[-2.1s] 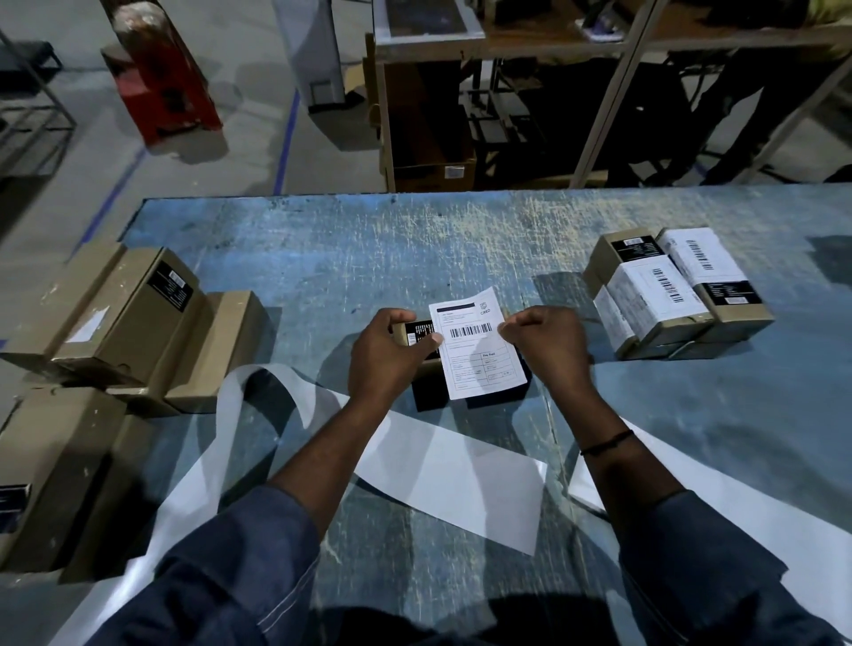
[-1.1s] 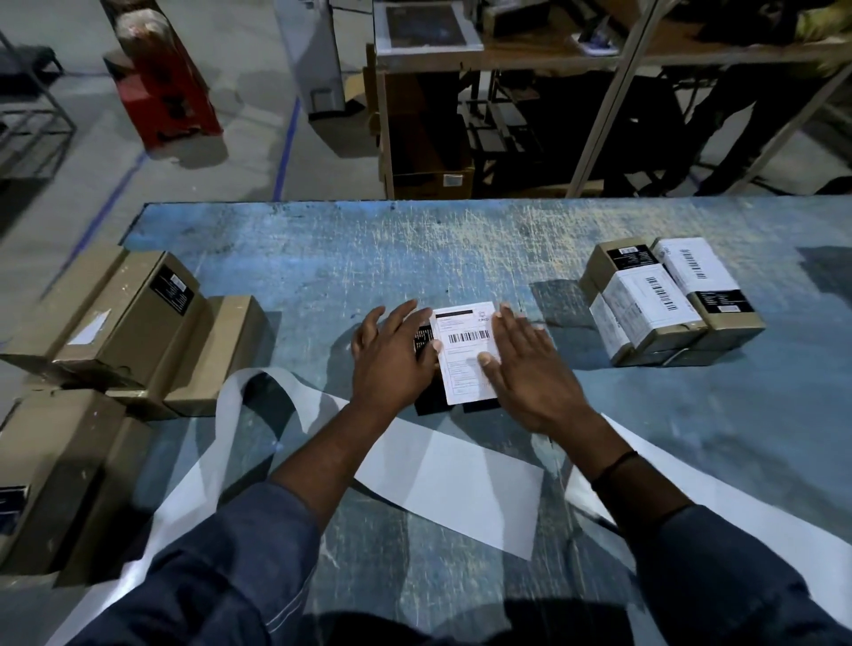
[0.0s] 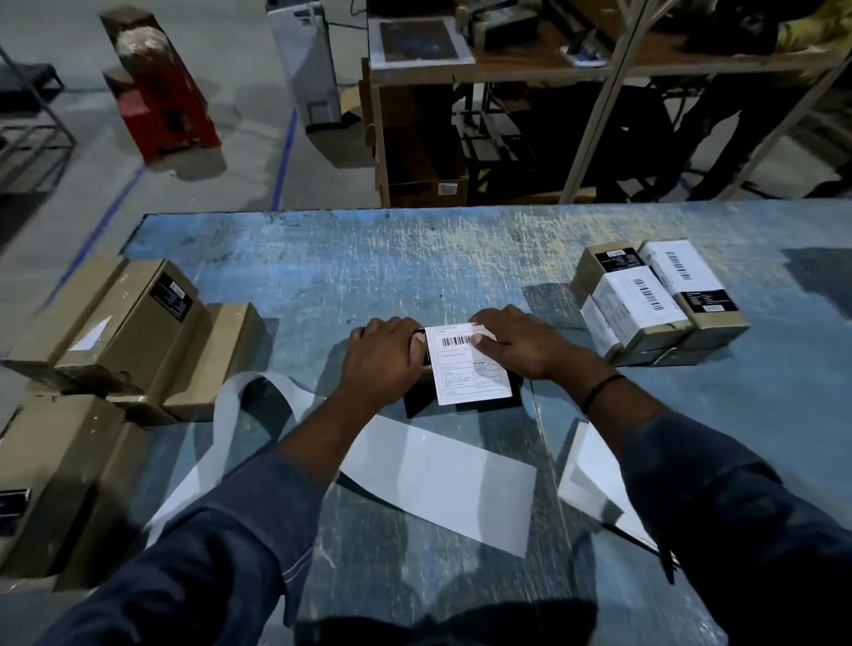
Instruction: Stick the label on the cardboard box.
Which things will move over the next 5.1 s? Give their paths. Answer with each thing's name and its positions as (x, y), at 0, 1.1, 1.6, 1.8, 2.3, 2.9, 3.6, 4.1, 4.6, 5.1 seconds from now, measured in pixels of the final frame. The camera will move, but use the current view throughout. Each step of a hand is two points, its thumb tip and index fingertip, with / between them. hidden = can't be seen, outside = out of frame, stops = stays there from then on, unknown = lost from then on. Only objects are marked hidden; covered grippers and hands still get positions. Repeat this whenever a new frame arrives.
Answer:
small cardboard box with black sticker: (439, 352) (448, 358) (446, 354) (448, 352) (447, 352) (454, 354) (443, 372) (452, 382) (448, 380) (437, 379)
white barcode shipping label: (467, 362) (459, 342) (459, 334) (452, 330) (452, 331) (457, 331) (456, 368) (457, 368) (454, 365) (439, 366)
left hand: (414, 336)/(412, 338) (416, 337)/(444, 320) (417, 332)/(441, 316) (442, 327)/(445, 313) (440, 340)/(443, 316) (419, 343)/(423, 310) (431, 378)/(425, 342) (422, 392)/(423, 357) (429, 390)/(419, 377) (425, 384)/(427, 345)
right hand: (476, 337)/(473, 328) (481, 356)/(466, 325) (479, 362)/(465, 325) (463, 323)/(461, 321) (467, 344)/(463, 324) (495, 344)/(494, 314) (472, 365)/(484, 329) (485, 388)/(498, 360) (481, 369)/(484, 347) (459, 399)/(460, 360)

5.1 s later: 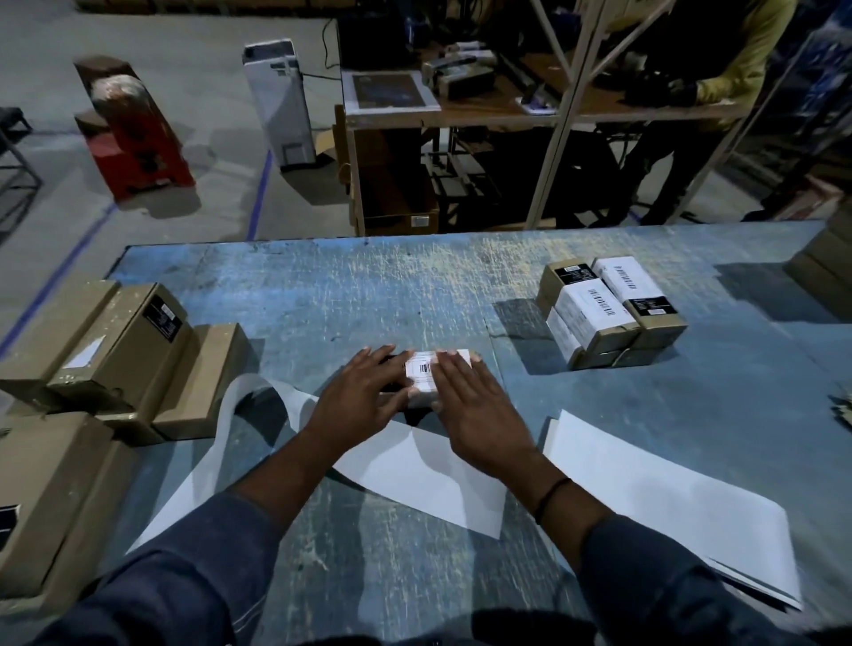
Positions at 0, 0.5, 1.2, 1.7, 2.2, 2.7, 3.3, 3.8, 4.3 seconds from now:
small cardboard box with black sticker: (421, 384) (424, 378) (426, 373) (518, 327) (537, 318) (559, 307) (571, 323) stops
white barcode shipping label: (422, 372) (437, 373) (433, 369) (517, 338) (534, 328) (557, 316) (576, 323) stops
long white backing paper strip: (242, 385) (242, 385) (242, 385) (242, 385) (242, 385) (242, 385) (242, 385) (223, 411) (194, 446)
left hand: (409, 390)/(409, 354) (423, 395)/(418, 349) (409, 384)/(410, 352) (449, 383)/(443, 372) (504, 361)/(503, 357) (533, 363)/(530, 358) (498, 390)/(495, 386) (387, 476)/(380, 448) (312, 480)/(300, 463)
right hand: (441, 402)/(440, 367) (433, 404)/(458, 343) (438, 401)/(439, 351) (512, 369)/(530, 341) (534, 353)/(554, 331) (556, 343)/(579, 325) (538, 378)/(546, 360) (410, 504)/(402, 475) (338, 464)/(335, 456)

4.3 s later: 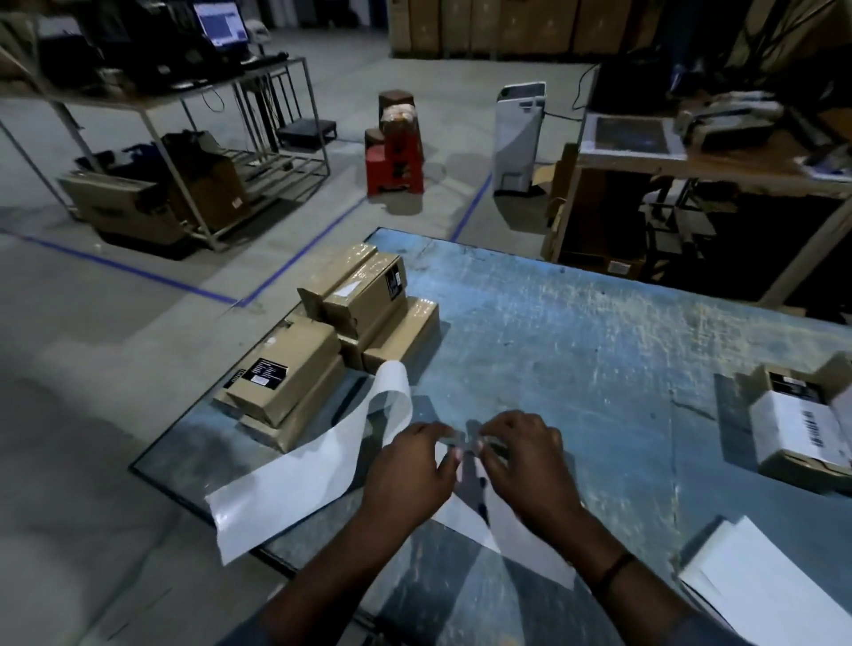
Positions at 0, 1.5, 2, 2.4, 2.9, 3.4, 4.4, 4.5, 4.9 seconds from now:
small cardboard box with black sticker: (403, 333) (504, 362) (562, 403) stops
long white backing paper strip: (390, 377) (425, 365) stops
folded stack of white label sheets: (772, 593) (772, 593) (772, 593) (772, 593) (772, 593) outside (752, 575) (739, 576) (645, 618)
left hand: (461, 444)/(454, 428) (483, 344)/(489, 342) (530, 346)/(521, 382) (538, 369)/(513, 390) (657, 474)/(652, 476) (710, 559)/(693, 546) (582, 445)/(566, 511) (581, 485)/(572, 503) (554, 497)/(555, 490)
right hand: (483, 444)/(481, 438) (532, 366)/(549, 335) (601, 411)/(623, 398) (609, 401)/(628, 396) (722, 519)/(729, 484) (725, 559)/(756, 527) (635, 510)/(635, 499) (600, 512)/(601, 510) (610, 529)/(685, 528)

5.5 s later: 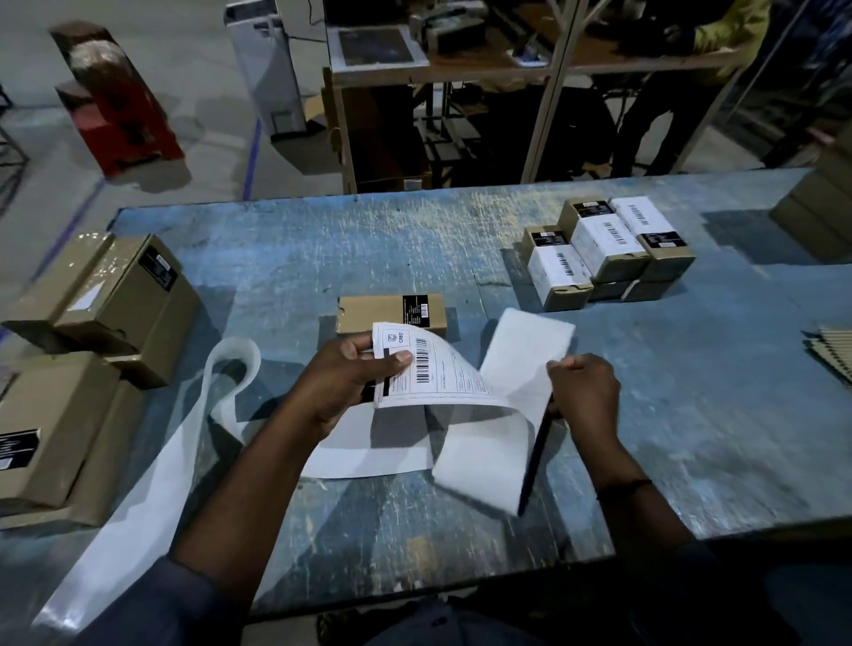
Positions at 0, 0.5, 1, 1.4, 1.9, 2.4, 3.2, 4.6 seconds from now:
white barcode shipping label: (429, 369) (378, 369) (358, 407) (393, 400) (411, 397) (424, 420) (427, 383) (424, 388)
folded stack of white label sheets: (506, 406) (538, 374) (605, 397) (632, 387) (644, 377) (637, 375) (627, 366) (612, 366)
left hand: (405, 360)/(409, 347) (345, 361)/(353, 345) (330, 404)/(323, 394) (334, 414)/(326, 400) (368, 400)/(363, 383) (434, 396)/(430, 362) (428, 354)/(418, 329) (448, 365)/(438, 371)
right hand: (551, 366)/(555, 373) (474, 421)/(482, 385) (461, 394)/(472, 372) (452, 414)/(460, 379) (423, 406)/(450, 369) (470, 389)/(461, 357) (456, 355)/(446, 344) (452, 359)/(447, 370)

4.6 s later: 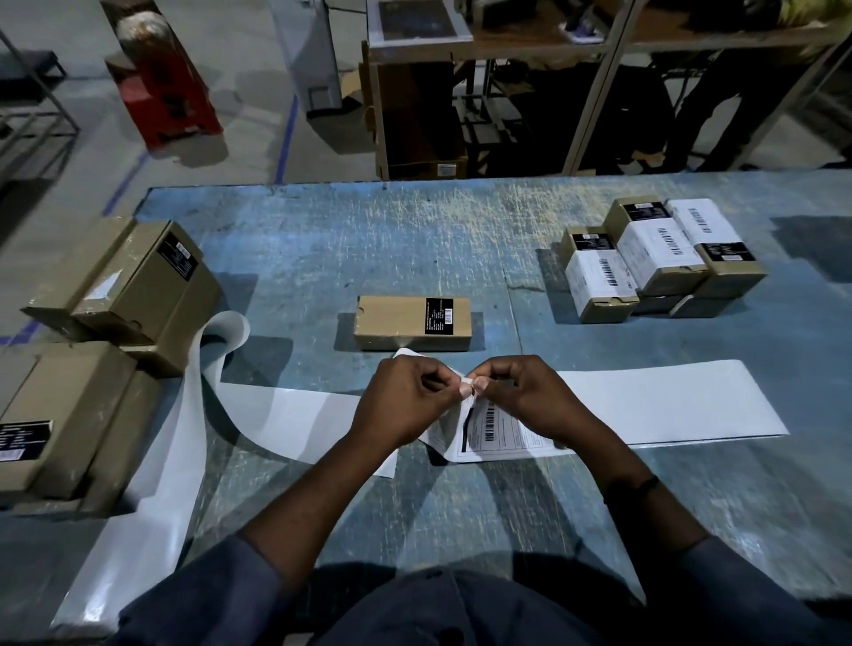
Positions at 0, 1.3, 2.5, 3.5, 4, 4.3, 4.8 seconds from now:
small cardboard box with black sticker: (413, 322) (413, 322) (413, 322) (413, 322) (413, 322) (413, 322) (404, 299)
white barcode shipping label: (442, 406) (388, 378) (425, 333) (455, 354) (443, 380) (474, 363) (508, 330)
folded stack of white label sheets: (659, 404) (664, 404) (685, 407) stops
left hand: (470, 384)/(459, 389) (357, 348)/(357, 355) (408, 314)/(406, 319) (411, 348)/(419, 348) (427, 373)/(428, 366) (404, 315)/(406, 318) (442, 301)/(382, 301)
right hand: (475, 377)/(468, 388) (496, 364)/(488, 372) (411, 399)/(452, 297) (470, 363)/(464, 355) (475, 360)/(496, 298) (488, 334)/(485, 330) (545, 321)/(546, 314)

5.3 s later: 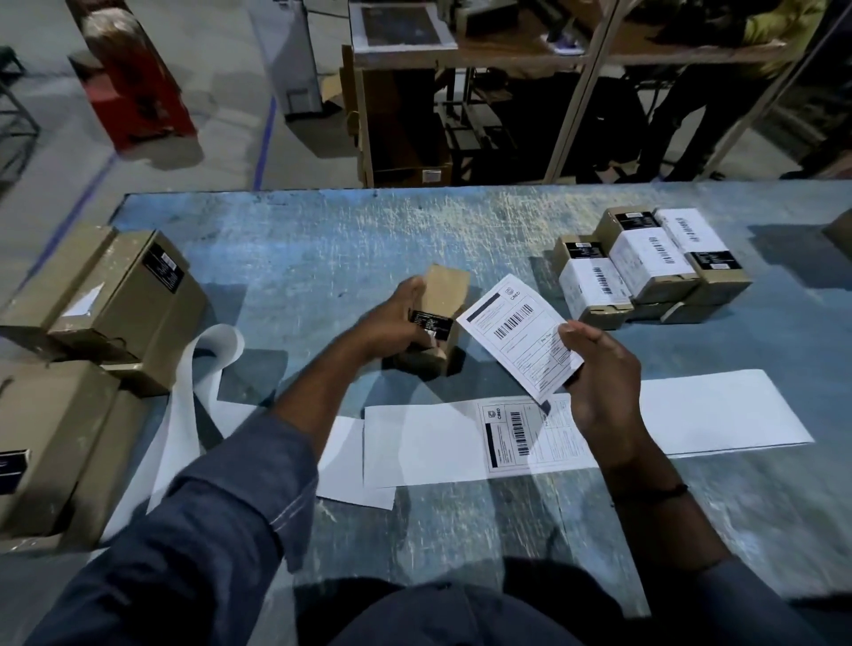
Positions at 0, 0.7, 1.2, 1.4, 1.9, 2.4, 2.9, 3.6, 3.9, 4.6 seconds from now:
small cardboard box with black sticker: (434, 320) (416, 369) (423, 351) (421, 348) (390, 339) (390, 339) (401, 350) stops
white barcode shipping label: (522, 337) (472, 349) (483, 354) (475, 351) (442, 365) (442, 356) (449, 345) (444, 348) (442, 352) (442, 357)
left hand: (434, 347)/(417, 282) (411, 345)/(415, 316) (411, 377)/(395, 298) (413, 362)/(400, 308) (414, 364)/(410, 378) (407, 350)/(405, 353) (387, 327)/(386, 317) (396, 331)/(387, 322) (404, 332)/(387, 322) (405, 335)/(387, 323)
right hand: (560, 335)/(560, 327) (500, 357)/(517, 346) (507, 366)/(506, 353) (502, 365)/(502, 354) (482, 363)/(479, 378) (475, 353)/(476, 354) (478, 344)/(481, 346) (475, 342)/(479, 348) (472, 342)/(480, 349) (468, 343)/(497, 361)

